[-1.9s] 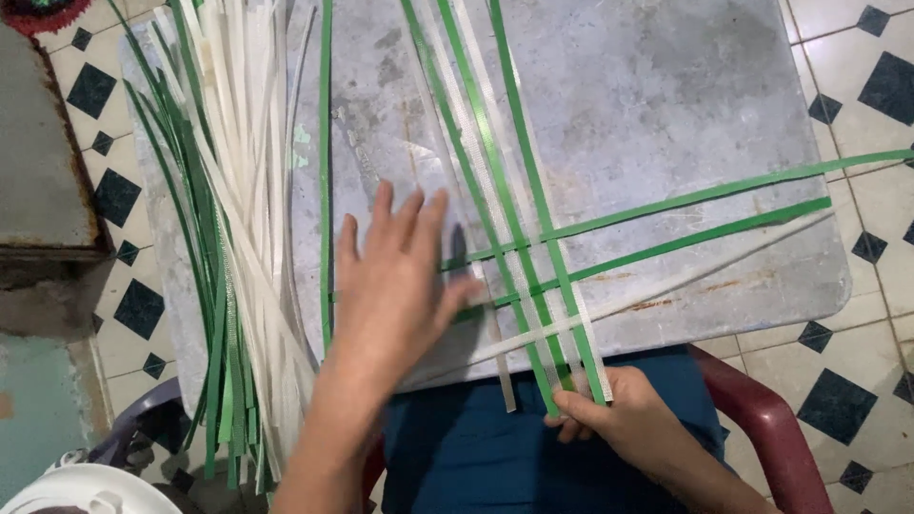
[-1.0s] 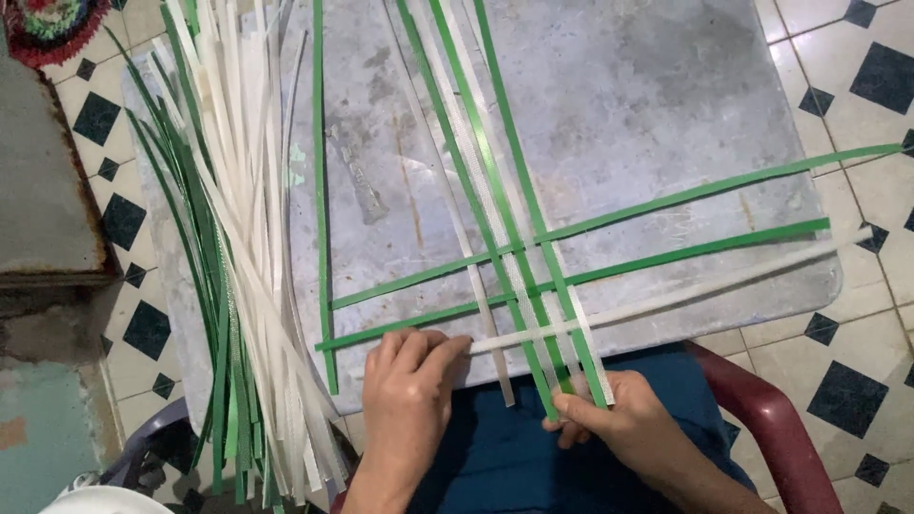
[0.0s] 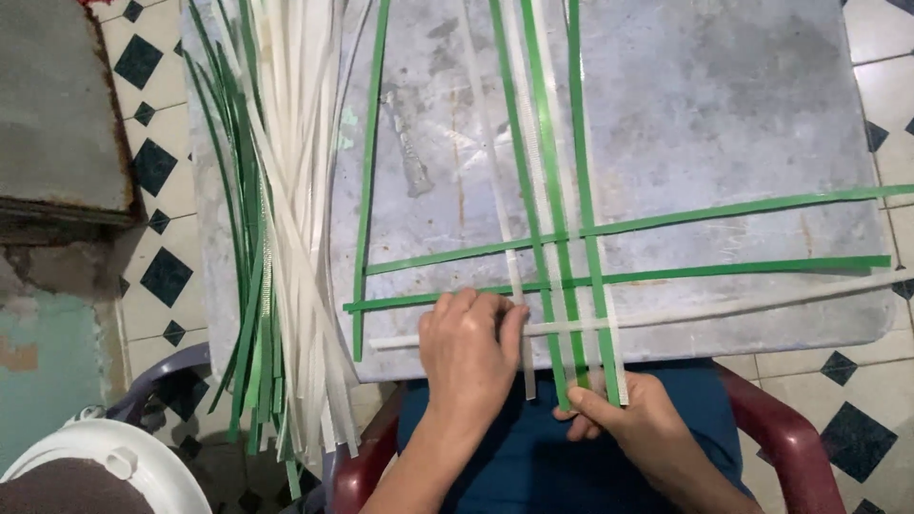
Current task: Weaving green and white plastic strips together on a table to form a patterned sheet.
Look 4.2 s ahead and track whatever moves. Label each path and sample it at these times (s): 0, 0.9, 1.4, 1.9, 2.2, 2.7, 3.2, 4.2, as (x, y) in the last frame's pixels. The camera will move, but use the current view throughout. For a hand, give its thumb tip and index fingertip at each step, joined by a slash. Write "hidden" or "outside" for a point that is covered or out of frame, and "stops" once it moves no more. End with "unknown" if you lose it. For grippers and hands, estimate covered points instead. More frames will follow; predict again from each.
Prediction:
translucent white plastic strip: (493, 171) (493, 171) (493, 171) (497, 157) (487, 149) (477, 141) (454, 88) (685, 41)
left hand: (520, 309)/(509, 314) (519, 358)/(511, 331) (489, 209)/(479, 217) (510, 193)/(485, 216) (482, 195)/(480, 215) (499, 172)/(477, 205) (456, 132)/(446, 115) (743, 203)/(727, 89)
right hand: (568, 387)/(574, 419) (568, 386)/(571, 413) (567, 390)/(568, 411) (571, 387)/(565, 405) (570, 383)/(566, 401) (571, 383)/(569, 405) (571, 388)/(561, 395) (766, 217)/(724, 199)

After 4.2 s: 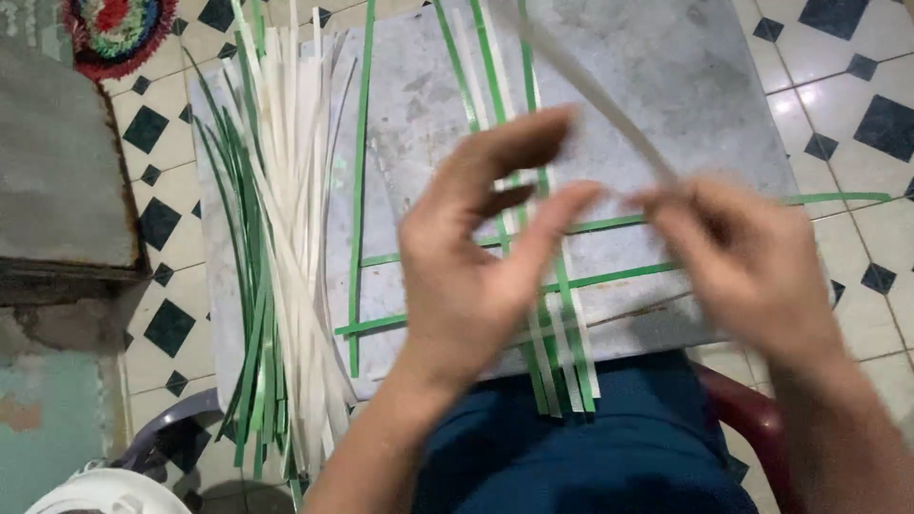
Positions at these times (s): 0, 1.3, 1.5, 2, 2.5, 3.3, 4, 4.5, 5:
translucent white plastic strip: (588, 89) (281, 212) stops
long green plastic strip: (617, 221) (608, 227) (612, 238) (615, 252) (620, 252) (607, 245) stops
left hand: (590, 199)/(562, 126) (511, 340)/(488, 281) (506, 335)/(487, 285) (509, 331)/(491, 279) (540, 362)/(496, 272) (557, 351)/(522, 255) (543, 323)/(517, 249) (555, 334)/(535, 254) (555, 330)/(542, 254)
right hand: (659, 217)/(629, 206) (624, 230)/(616, 221) (633, 238)/(619, 233) (639, 253)/(625, 251) (599, 326)/(593, 246) (563, 342)/(541, 276) (550, 342)/(540, 278) (549, 343)/(535, 272) (589, 453)/(589, 446)

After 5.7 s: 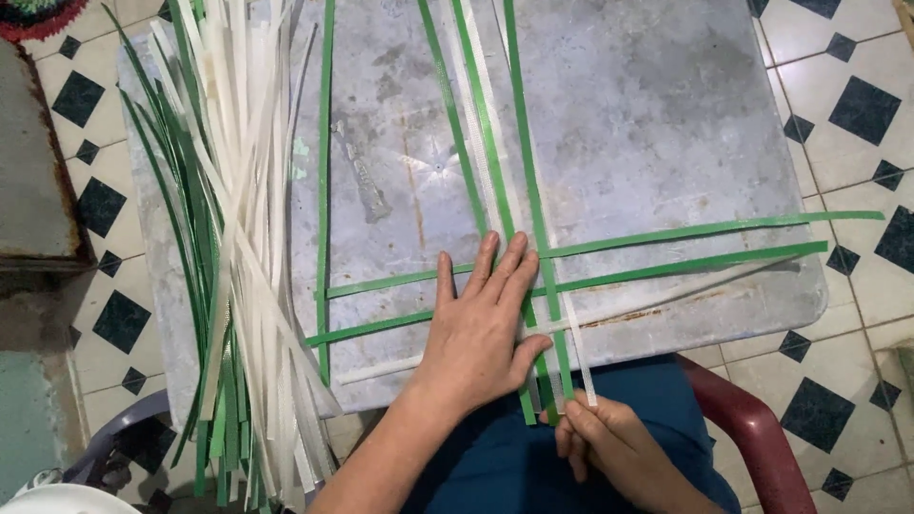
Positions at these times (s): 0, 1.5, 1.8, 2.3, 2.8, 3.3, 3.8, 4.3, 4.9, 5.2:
left hand: (548, 340)/(535, 252) (549, 342)/(547, 257) (548, 342)/(546, 257) (545, 348)/(542, 255) (553, 347)/(541, 249) (548, 346)/(544, 259) (550, 349)/(543, 263) (477, 314)/(480, 264) (511, 361)/(501, 302) (501, 339)/(492, 290)
right hand: (566, 400)/(562, 448) (579, 396)/(581, 424) (548, 408)/(567, 429) (547, 435)/(572, 435) (576, 268)/(560, 244) (581, 286)/(566, 251) (580, 289)/(566, 254) (577, 291)/(566, 257) (581, 301)/(568, 248) (583, 320)/(570, 247)

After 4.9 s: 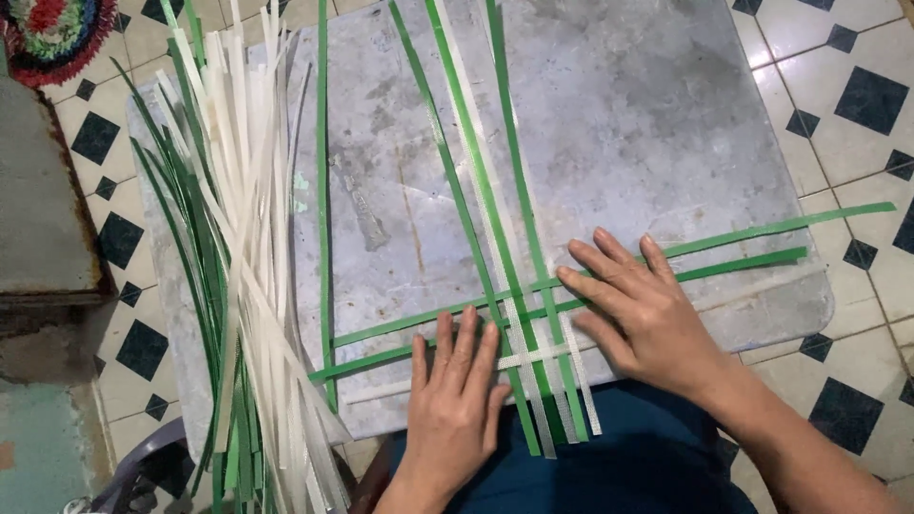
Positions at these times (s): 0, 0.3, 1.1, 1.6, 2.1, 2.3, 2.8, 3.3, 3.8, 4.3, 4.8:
white plastic strip: (574, 346) (574, 346) (572, 330) (570, 323) (568, 323) (566, 326) (568, 331) (574, 335) stops
green plastic strip: (468, 228) (468, 228) (458, 223) (455, 215) (454, 227) (454, 231) stops
left hand: (509, 383)/(495, 326) (499, 361)/(485, 314) (480, 346)/(492, 310) (505, 360)/(505, 321) (500, 349)/(498, 333) (500, 357)/(500, 334) (504, 361)/(500, 343) (503, 362)/(499, 349) (501, 365)/(499, 353) (499, 364)/(499, 353) (527, 381)/(507, 319)
right hand: (575, 320)/(558, 270) (578, 340)/(559, 269) (595, 338)/(566, 265) (583, 327)/(565, 265) (578, 330)/(560, 269) (580, 330)/(561, 276) (582, 338)/(562, 281) (554, 442)/(555, 455) (539, 452)/(562, 459) (550, 451)/(547, 444) (562, 463)/(531, 429)

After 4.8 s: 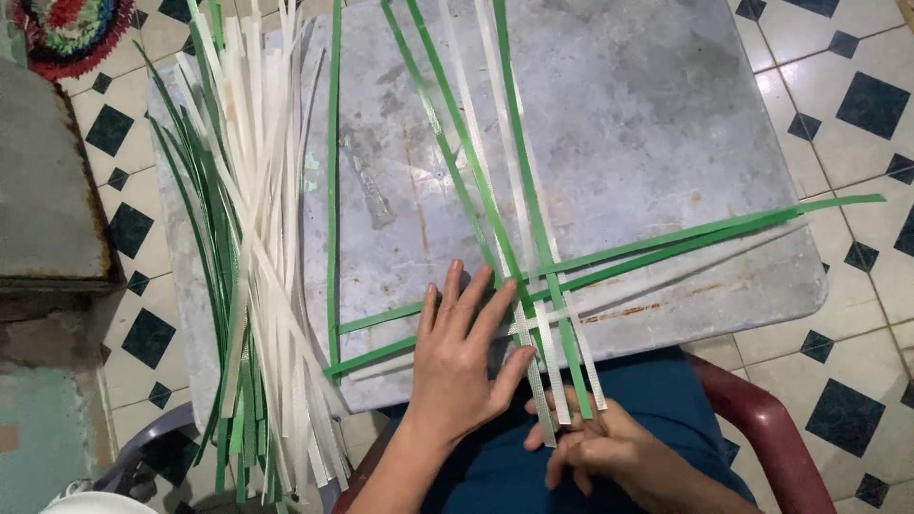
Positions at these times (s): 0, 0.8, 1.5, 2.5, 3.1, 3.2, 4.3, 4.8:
left hand: (532, 346)/(513, 285) (534, 343)/(522, 282) (536, 343)/(521, 262) (552, 350)/(530, 257) (553, 353)/(532, 250) (550, 352)/(550, 252) (549, 348)/(539, 248) (548, 343)/(559, 249)
right hand: (563, 432)/(533, 404) (562, 413)/(552, 392) (561, 400)/(565, 411) (566, 410)/(563, 407) (588, 383)/(601, 410) (587, 381)/(595, 410) (573, 382)/(595, 423) (580, 380)/(607, 415)

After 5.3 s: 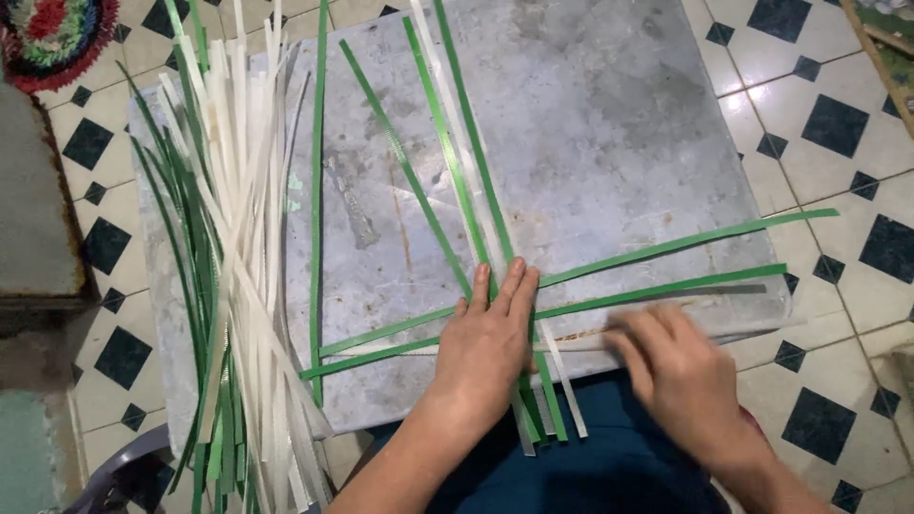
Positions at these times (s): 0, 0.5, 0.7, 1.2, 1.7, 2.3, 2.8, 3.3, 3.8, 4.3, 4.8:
green plastic strip: (441, 238) (441, 238) (441, 238) (441, 238) (441, 238) (441, 238) (441, 238) (439, 230) (450, 229) (459, 233) (459, 244)
left hand: (528, 360)/(531, 270) (524, 372)/(527, 272) (525, 373)/(528, 273) (525, 374)/(528, 272) (524, 374)/(529, 274) (535, 371)/(532, 269) (474, 336)/(470, 305) (487, 348)/(482, 304) (513, 368)/(502, 302) stops
right hand: (606, 338)/(610, 324) (596, 283)/(599, 283) (599, 287)/(601, 287) (573, 325)/(576, 327) (571, 324)/(576, 329) (577, 317)/(584, 311) (572, 304)/(567, 277) (571, 304)/(565, 279) (572, 304)/(566, 279) (575, 304)/(565, 283) (574, 307)/(566, 288)

